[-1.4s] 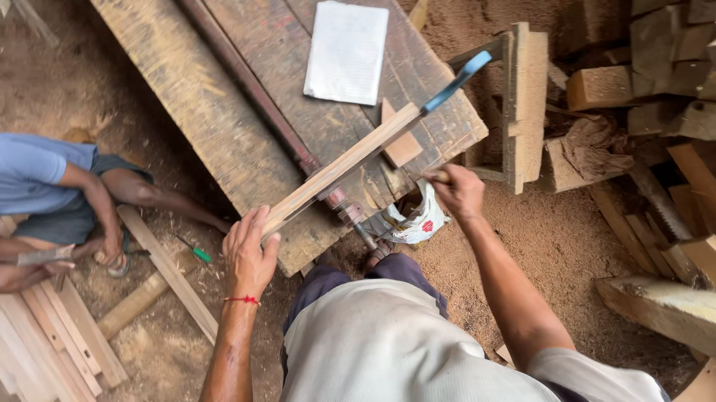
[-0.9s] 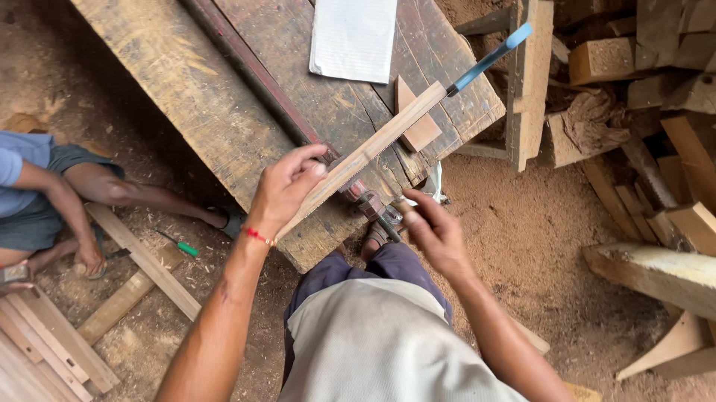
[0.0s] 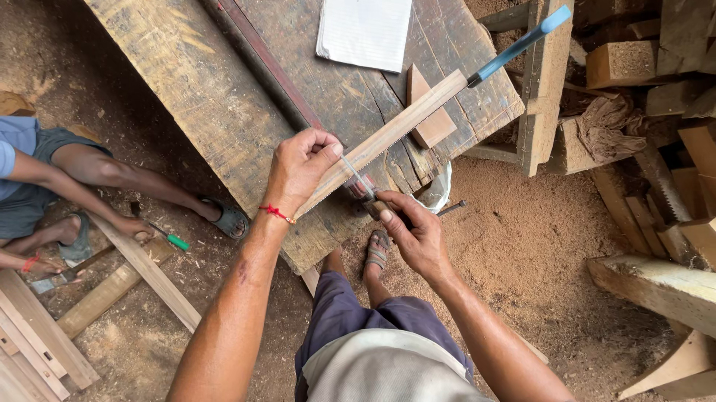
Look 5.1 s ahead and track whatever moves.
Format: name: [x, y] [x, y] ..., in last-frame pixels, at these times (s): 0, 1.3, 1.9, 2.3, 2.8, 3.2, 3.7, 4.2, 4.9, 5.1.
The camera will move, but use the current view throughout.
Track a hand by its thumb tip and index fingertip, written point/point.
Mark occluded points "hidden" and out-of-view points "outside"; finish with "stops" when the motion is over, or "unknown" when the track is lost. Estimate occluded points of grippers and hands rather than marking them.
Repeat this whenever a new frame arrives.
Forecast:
slim metal file with wooden handle: [365, 188] [361, 174] [365, 174] [353, 173] [373, 202] [363, 167] [353, 166] [353, 171] [353, 168] [349, 173]
left hand: [338, 149]/[336, 146] [332, 135]/[328, 137] [335, 129]/[330, 130] [338, 142]/[335, 147] [344, 151]/[340, 160] [334, 122]/[332, 129] [326, 120]/[322, 122] [332, 132]/[330, 138] [327, 124]/[322, 127] [324, 127]/[321, 133]
right hand: [380, 216]/[379, 195] [380, 209]/[375, 188] [381, 207]/[378, 185] [379, 213]/[375, 196] [384, 223]/[380, 203] [377, 203]/[375, 182] [370, 196]/[366, 174] [374, 208]/[371, 188] [369, 201]/[366, 180] [367, 206]/[365, 185]

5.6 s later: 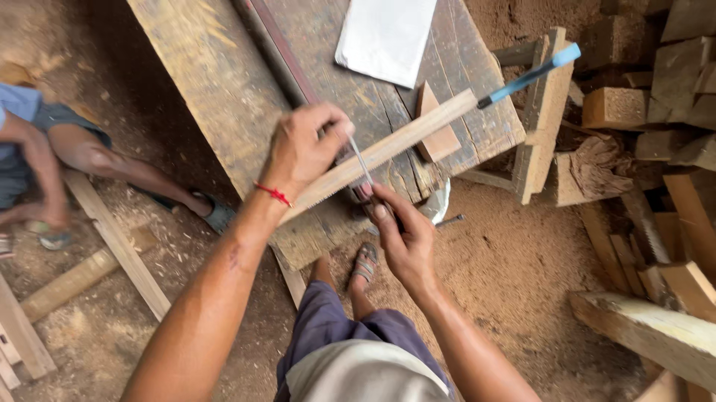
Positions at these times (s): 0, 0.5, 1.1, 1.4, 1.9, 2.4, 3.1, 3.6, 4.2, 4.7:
slim metal file with wooden handle: [367, 174] [360, 166] [356, 169] [363, 190] [363, 165] [355, 167] [356, 165] [362, 165] [355, 169] [351, 176]
left hand: [343, 126]/[339, 126] [341, 121]/[336, 121] [336, 124]/[330, 128] [346, 147]/[339, 153] [341, 121]/[335, 127] [334, 119]/[329, 122] [335, 121]/[331, 123] [337, 113]/[332, 115] [332, 118]/[327, 121] [337, 134]/[332, 143]
right hand: [375, 208]/[375, 186] [374, 202]/[372, 180] [370, 203]/[368, 182] [377, 226]/[374, 206] [375, 207]/[372, 183] [370, 200]/[367, 177] [371, 205]/[370, 182] [372, 198]/[370, 175] [371, 201]/[368, 178] [369, 214]/[369, 194]

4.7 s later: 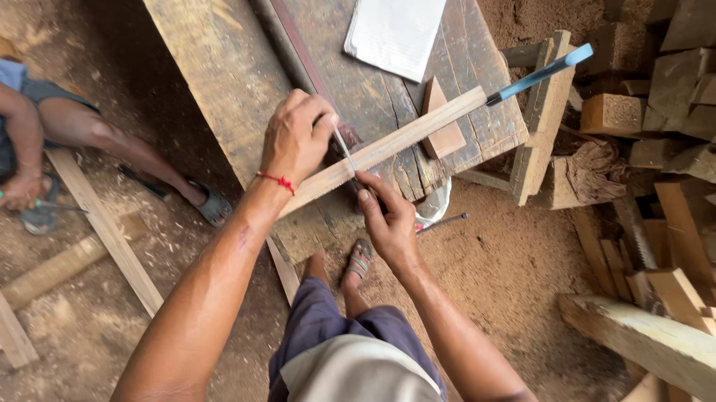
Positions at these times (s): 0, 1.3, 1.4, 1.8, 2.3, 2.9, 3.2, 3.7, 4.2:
slim metal file with wooden handle: [351, 165] [355, 165] [361, 167] [356, 183] [361, 197] [361, 196] [354, 162] [346, 170] [362, 201]
left hand: [338, 123]/[333, 132] [335, 116]/[329, 116] [336, 115]/[329, 114] [341, 140]/[338, 144] [340, 144]/[336, 145] [338, 143]/[332, 149] [336, 115]/[331, 116] [331, 127]/[325, 133] [340, 151]/[335, 149]
right hand: [369, 204]/[369, 185] [367, 199]/[364, 178] [370, 199]/[367, 176] [369, 218]/[369, 198] [372, 221]/[368, 200] [369, 222]/[367, 201] [366, 197]/[366, 175] [362, 206]/[360, 187] [370, 227]/[368, 207]

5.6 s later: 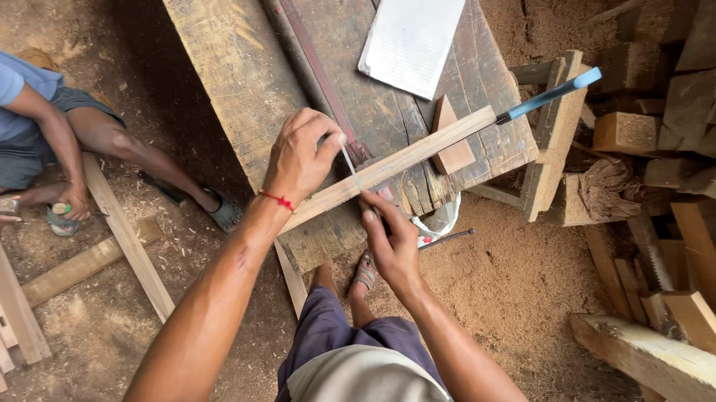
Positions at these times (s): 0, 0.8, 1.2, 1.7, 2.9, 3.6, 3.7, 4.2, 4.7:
slim metal file with wooden handle: [357, 182] [363, 179] [356, 183] [362, 196] [367, 208] [360, 191] [367, 187] [356, 187] [369, 216]
left hand: [341, 134]/[336, 132] [344, 133]/[338, 133] [339, 135]/[334, 134] [349, 162]/[347, 159] [351, 164]/[347, 166] [341, 145]/[339, 145] [348, 140]/[343, 139] [340, 141]/[335, 142] [348, 165]/[344, 166]
right hand: [368, 213]/[367, 193] [373, 217]/[372, 196] [370, 215]/[368, 194] [377, 236]/[376, 216] [376, 237]/[374, 217] [369, 225]/[370, 204] [373, 219]/[372, 198] [368, 221]/[368, 201] [374, 243]/[372, 222]

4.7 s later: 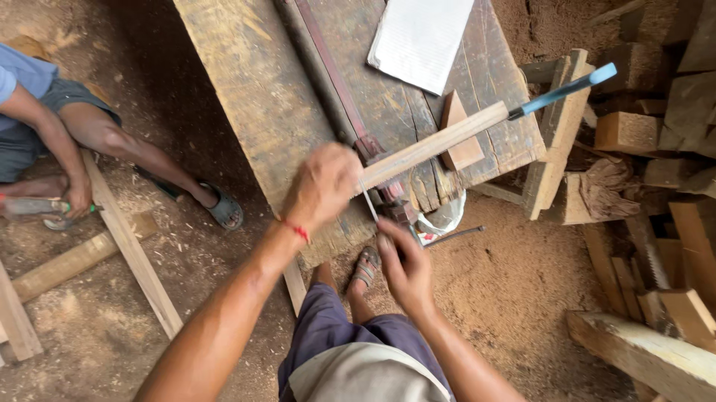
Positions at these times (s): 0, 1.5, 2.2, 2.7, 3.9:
slim metal file with wooden handle: [374, 213] [366, 187] [368, 185] [366, 168] [370, 171]
left hand: [354, 163]/[350, 164] [346, 133]/[340, 133] [350, 144]/[344, 145] [348, 126]/[343, 126] [348, 128]/[343, 126]
right hand: [378, 240]/[377, 220] [379, 217]/[377, 196] [381, 224]/[379, 201] [378, 210]/[380, 188] [379, 210]/[379, 187]

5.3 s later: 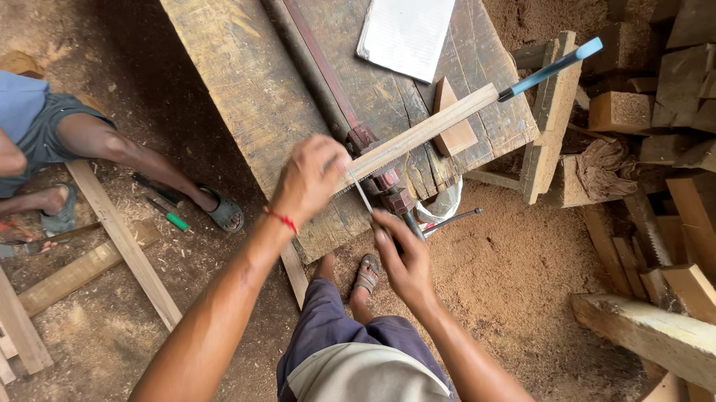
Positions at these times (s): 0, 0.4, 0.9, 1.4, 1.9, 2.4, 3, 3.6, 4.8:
slim metal file with wooden handle: [368, 205] [366, 188] [361, 188] [357, 190] [370, 219] [372, 186] [363, 204] [359, 193] [355, 189]
left hand: [345, 160]/[342, 158] [342, 141]/[337, 142] [338, 139]/[334, 137] [340, 152]/[338, 152] [345, 169]/[341, 170] [344, 168]/[331, 150] [342, 203]/[321, 187] [343, 201]/[323, 192] [343, 207]/[323, 191]
right hand: [377, 235]/[375, 214] [375, 219]/[374, 198] [372, 216]/[370, 195] [373, 229]/[373, 207] [376, 242]/[375, 221] [381, 224]/[380, 201] [376, 237]/[373, 215] [373, 228]/[371, 206] [369, 227]/[368, 203]

